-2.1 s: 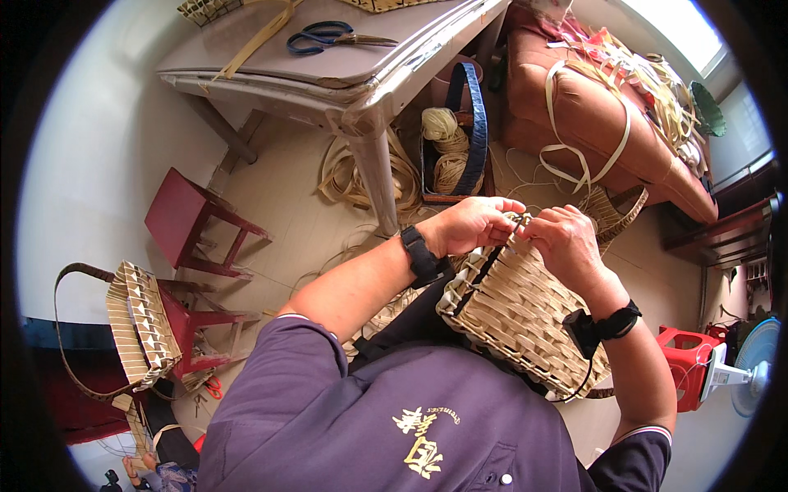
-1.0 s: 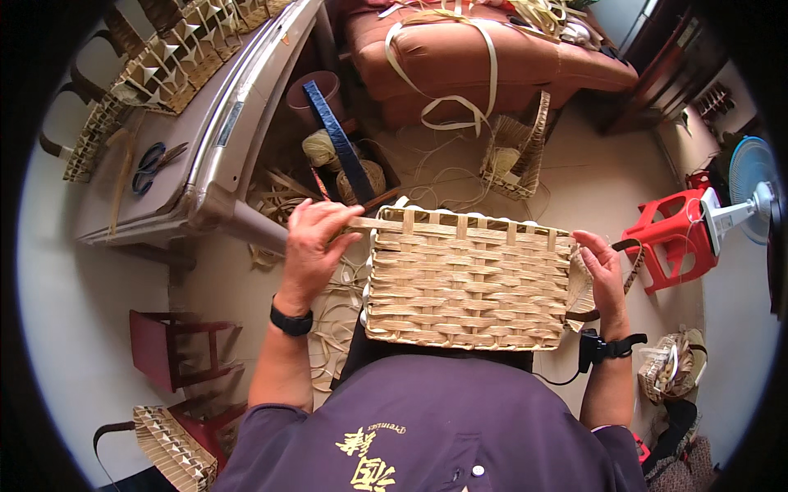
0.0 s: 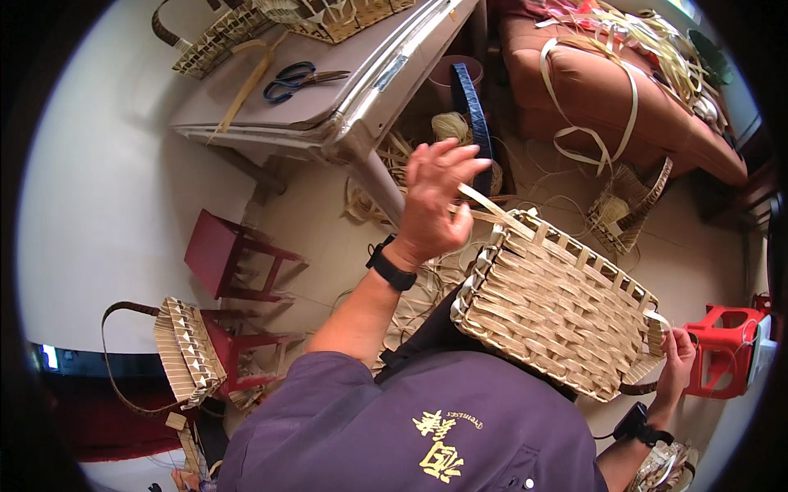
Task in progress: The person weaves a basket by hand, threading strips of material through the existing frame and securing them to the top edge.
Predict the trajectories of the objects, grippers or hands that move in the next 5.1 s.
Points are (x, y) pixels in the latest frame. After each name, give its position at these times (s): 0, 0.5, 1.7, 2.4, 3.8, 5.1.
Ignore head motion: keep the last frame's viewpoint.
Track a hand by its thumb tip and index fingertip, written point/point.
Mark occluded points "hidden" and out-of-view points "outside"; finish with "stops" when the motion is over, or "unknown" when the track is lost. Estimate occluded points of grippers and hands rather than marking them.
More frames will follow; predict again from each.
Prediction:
long tan weaving strip: (480, 200) (454, 205) (419, 232) (439, 207) (524, 223) (616, 173)
left hand: (470, 203)/(485, 172) (428, 199)/(432, 208) (334, 277)/(335, 273) (416, 230)/(414, 225) (537, 242)/(530, 246) (550, 196)/(546, 205)
right hand: (675, 340)/(671, 341) (674, 348)/(670, 348) (665, 349)/(662, 348) (662, 343)/(659, 341) (547, 232)/(541, 238) (655, 234)/(657, 225)

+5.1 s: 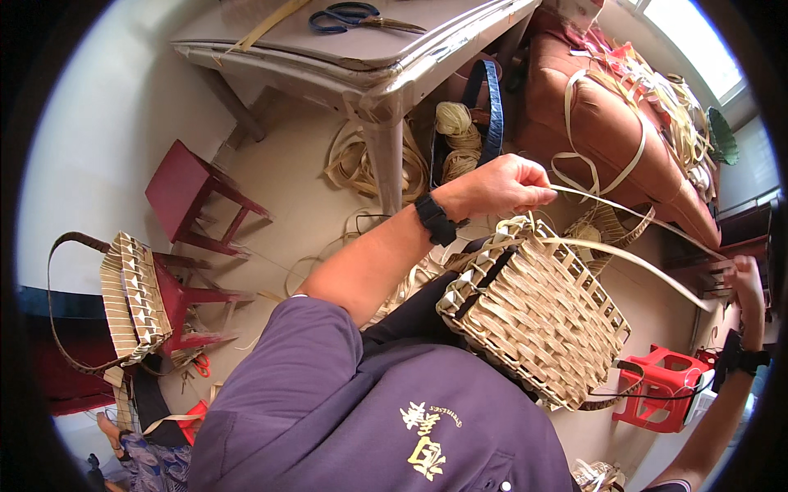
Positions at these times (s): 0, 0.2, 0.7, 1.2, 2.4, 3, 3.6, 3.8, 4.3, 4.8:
unfinished rectangular woven basket: (536, 314) (536, 314) (536, 314) (531, 314) (529, 310) (530, 315) (532, 311) (531, 310) (559, 325) (559, 325)
long tan weaving strip: (628, 212) (611, 219) (524, 162) (492, 183) (520, 216) (513, 213) (528, 220) (550, 233) (659, 302) (681, 306)
left hand: (564, 213)/(556, 219) (538, 205)/(535, 217) (476, 217)/(479, 225) (480, 213)/(472, 202) (517, 232)/(518, 236) (518, 227)/(517, 239) (515, 230)/(523, 239) (516, 235)/(519, 238) (661, 288)/(656, 282) (682, 317)/(663, 320)
right hand: (647, 274)/(648, 267) (658, 282)/(659, 270) (607, 221)/(594, 199) (537, 248)/(529, 243) (533, 246)/(530, 232) (523, 242)/(526, 236) (543, 260)/(551, 257) (588, 267)/(594, 268) (686, 337)/(689, 352) (686, 317)/(694, 321)

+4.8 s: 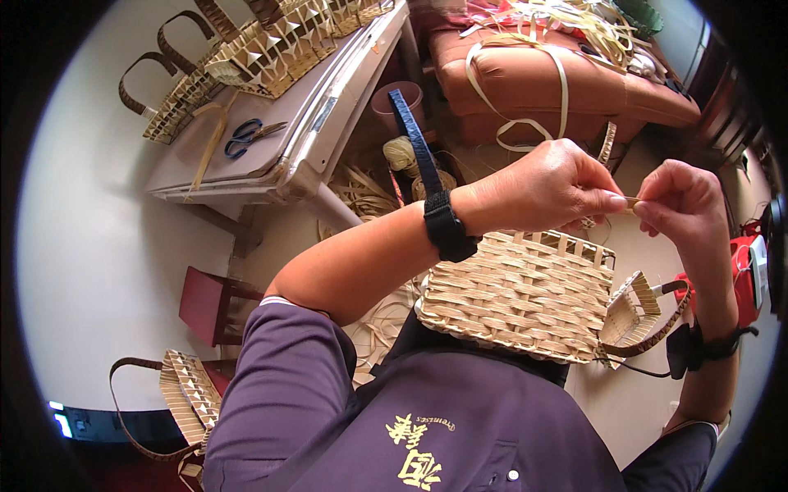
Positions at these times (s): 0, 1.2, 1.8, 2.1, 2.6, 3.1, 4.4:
long tan weaving strip: (630, 204) (494, 223) (490, 216) (510, 205) (495, 221) (502, 208) (527, 226)
left hand: (634, 215)/(623, 230) (496, 236)/(488, 233) (493, 231)/(488, 222) (506, 218)/(518, 202) (496, 221)/(510, 205) (495, 228)/(512, 204) (527, 249)/(524, 245)
right hand: (645, 211)/(655, 210) (508, 243)/(501, 233) (506, 235)/(501, 228) (516, 237)/(510, 225) (514, 247)/(508, 239) (522, 230)/(521, 227) (541, 248)/(532, 236)

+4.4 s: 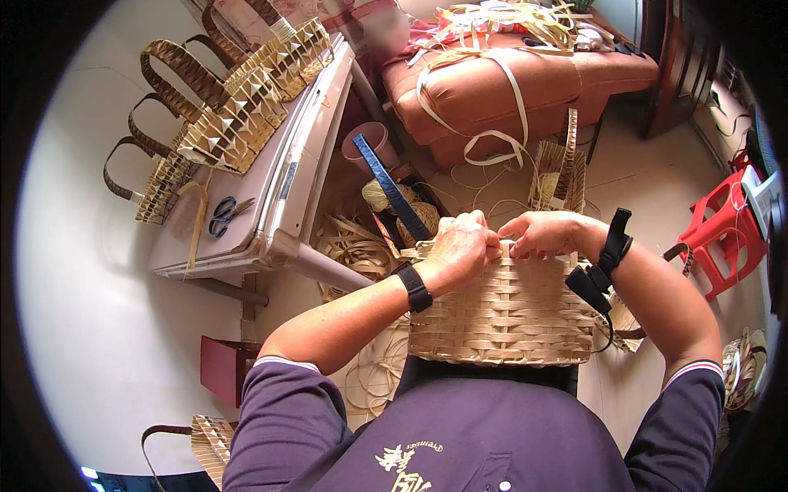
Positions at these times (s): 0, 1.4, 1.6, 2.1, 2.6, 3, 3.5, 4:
long tan weaving strip: (502, 242) (522, 239) (532, 232) (572, 226) (552, 238) (541, 241) (533, 241) (532, 238)
left hand: (506, 265)/(503, 262) (526, 262)/(529, 256) (537, 259)/(533, 252) (586, 226)/(571, 222) (551, 255)/(542, 261) (533, 264)/(525, 261) (528, 266)/(521, 264) (528, 266)/(530, 261)
right hand: (521, 260)/(511, 249) (529, 252)/(515, 247) (539, 250)/(527, 245) (560, 247)/(556, 245) (562, 247)/(558, 250) (557, 249)/(548, 250) (548, 264)/(533, 257) (544, 267)/(531, 253)

